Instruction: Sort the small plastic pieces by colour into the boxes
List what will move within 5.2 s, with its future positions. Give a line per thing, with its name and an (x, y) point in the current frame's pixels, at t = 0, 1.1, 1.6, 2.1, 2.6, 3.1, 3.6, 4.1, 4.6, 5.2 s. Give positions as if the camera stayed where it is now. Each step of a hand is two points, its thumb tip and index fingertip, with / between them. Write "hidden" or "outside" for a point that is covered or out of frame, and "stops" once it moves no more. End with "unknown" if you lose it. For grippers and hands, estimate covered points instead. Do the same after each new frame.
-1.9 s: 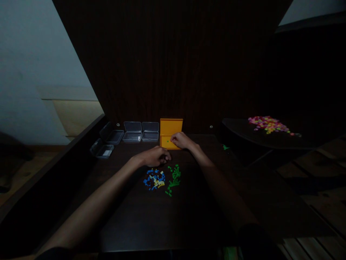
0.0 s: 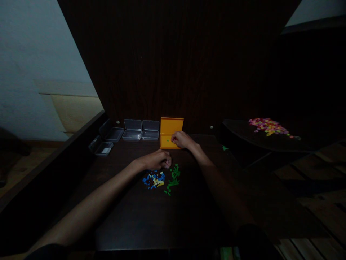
left hand: (166, 165)/(169, 169) (170, 168)/(172, 172) (164, 147)/(168, 149) (166, 143)/(168, 145) (168, 139)/(168, 140) (163, 142)/(166, 144) (164, 141)/(169, 143) (166, 138)/(170, 139) (178, 158)/(182, 160) (174, 167)/(178, 170)
right hand: (175, 141)/(171, 142) (174, 139)/(172, 140) (175, 138)/(173, 138) (177, 139)/(173, 140) (178, 139)/(173, 140) (175, 143)/(169, 143) (177, 142)/(172, 142) (179, 159)/(172, 159) (178, 167)/(173, 167) (179, 164)/(177, 167)

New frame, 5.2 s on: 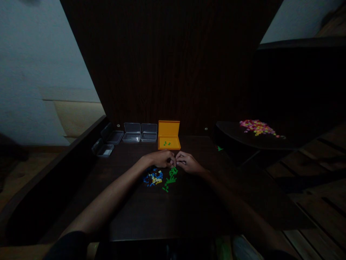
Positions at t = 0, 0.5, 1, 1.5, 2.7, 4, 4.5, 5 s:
left hand: (171, 167)/(175, 169) (169, 162)/(175, 164) (168, 158)/(175, 160) (167, 160)/(172, 160) (161, 144)/(162, 145) (160, 146)/(163, 146) stops

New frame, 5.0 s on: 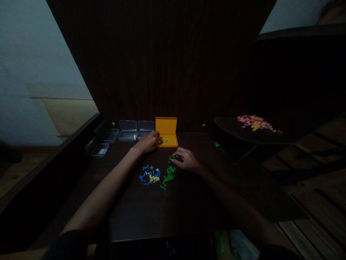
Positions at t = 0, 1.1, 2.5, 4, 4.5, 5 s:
small green plastic pieces: (171, 158) (174, 157) (175, 156) (172, 141) stops
left hand: (154, 144)/(162, 143) (167, 160)/(170, 161) (166, 156)/(169, 159) (159, 138)/(160, 140) (159, 142)/(160, 140) (159, 141)/(161, 140)
right hand: (173, 161)/(172, 158) (175, 159)/(174, 158) (177, 158)/(176, 156) (174, 142)/(174, 140) (176, 158)/(173, 157) (176, 171)/(169, 167)

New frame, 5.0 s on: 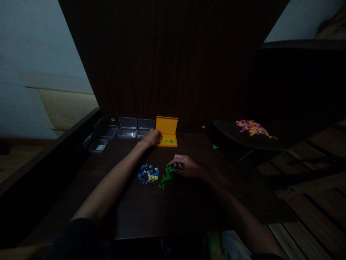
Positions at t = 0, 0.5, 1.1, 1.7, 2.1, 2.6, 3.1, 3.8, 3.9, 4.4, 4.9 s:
small bunch of green plastic pieces: hidden hidden hidden hidden (172, 167) (172, 166) (176, 160) stops
left hand: (158, 140)/(160, 139) (158, 143)/(164, 143) (168, 167)/(171, 166) (167, 168)/(169, 169) (168, 169)/(170, 168) (168, 170)/(170, 168) (167, 166)/(168, 167) (163, 157)/(166, 158) (163, 160)/(167, 161) (163, 167)/(166, 167) (165, 166)/(166, 167)
right hand: (175, 171)/(168, 167) (172, 173)/(170, 167) (174, 170)/(171, 167) (174, 168)/(172, 168) (174, 168)/(172, 168) (174, 168)/(172, 167) (177, 161)/(177, 161) (177, 160)/(174, 160) (178, 160)/(173, 158) (178, 161)/(174, 161) (178, 164)/(178, 164)

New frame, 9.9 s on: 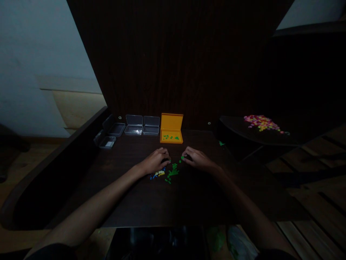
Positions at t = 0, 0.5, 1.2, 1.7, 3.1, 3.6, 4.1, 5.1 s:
small bunch of green plastic pieces: (183, 158) (183, 158) (176, 134) stops
left hand: (170, 162)/(171, 162) (170, 162)/(171, 162) (170, 163)/(170, 163) (170, 163)/(170, 163) (170, 134)/(170, 134) (169, 135)/(169, 136) (164, 138)/(168, 136) (165, 138)/(170, 138)
right hand: (184, 159)/(183, 158) (183, 160)/(183, 159) (176, 134)/(177, 134) (174, 136)/(174, 134) (187, 140)/(184, 140) stops

